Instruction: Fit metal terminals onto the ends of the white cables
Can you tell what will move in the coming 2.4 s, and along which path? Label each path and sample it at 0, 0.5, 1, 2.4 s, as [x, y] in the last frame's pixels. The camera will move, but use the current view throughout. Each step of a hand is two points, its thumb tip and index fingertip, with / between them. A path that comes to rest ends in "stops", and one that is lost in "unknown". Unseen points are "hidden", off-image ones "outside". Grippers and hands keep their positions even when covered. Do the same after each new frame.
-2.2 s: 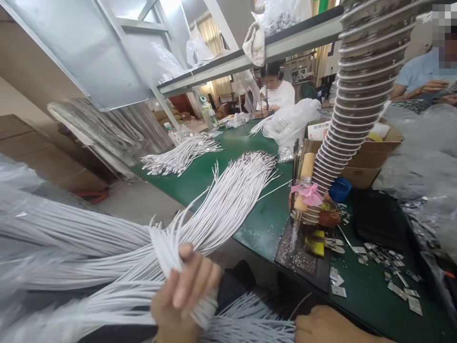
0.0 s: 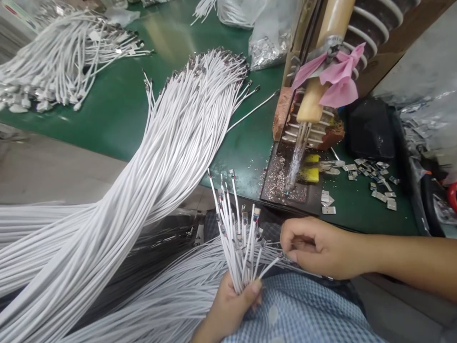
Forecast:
small bunch of white cables: [241, 262] [239, 257] [252, 263] [236, 241]
single white cable: [270, 266] [280, 284] [281, 271] [284, 281]
left hand: [257, 282]/[257, 292] [254, 276]/[252, 271] [267, 284]/[266, 286] [250, 251]/[249, 246]
right hand: [294, 256]/[292, 258] [308, 267]/[305, 272] [285, 251]/[294, 258] [336, 334]/[339, 334]

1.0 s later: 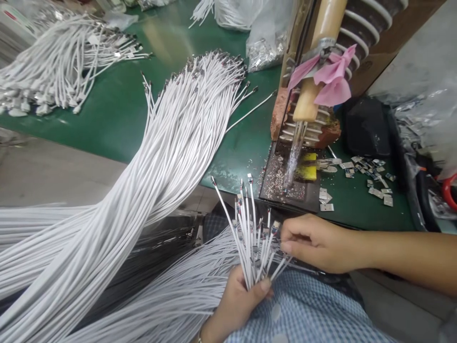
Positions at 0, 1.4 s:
small bunch of white cables: [253, 262] [237, 240]
single white cable: [281, 268] [284, 278]
left hand: [267, 282]/[266, 285] [250, 250]/[249, 245]
right hand: [284, 248]/[293, 256] [336, 328]/[339, 328]

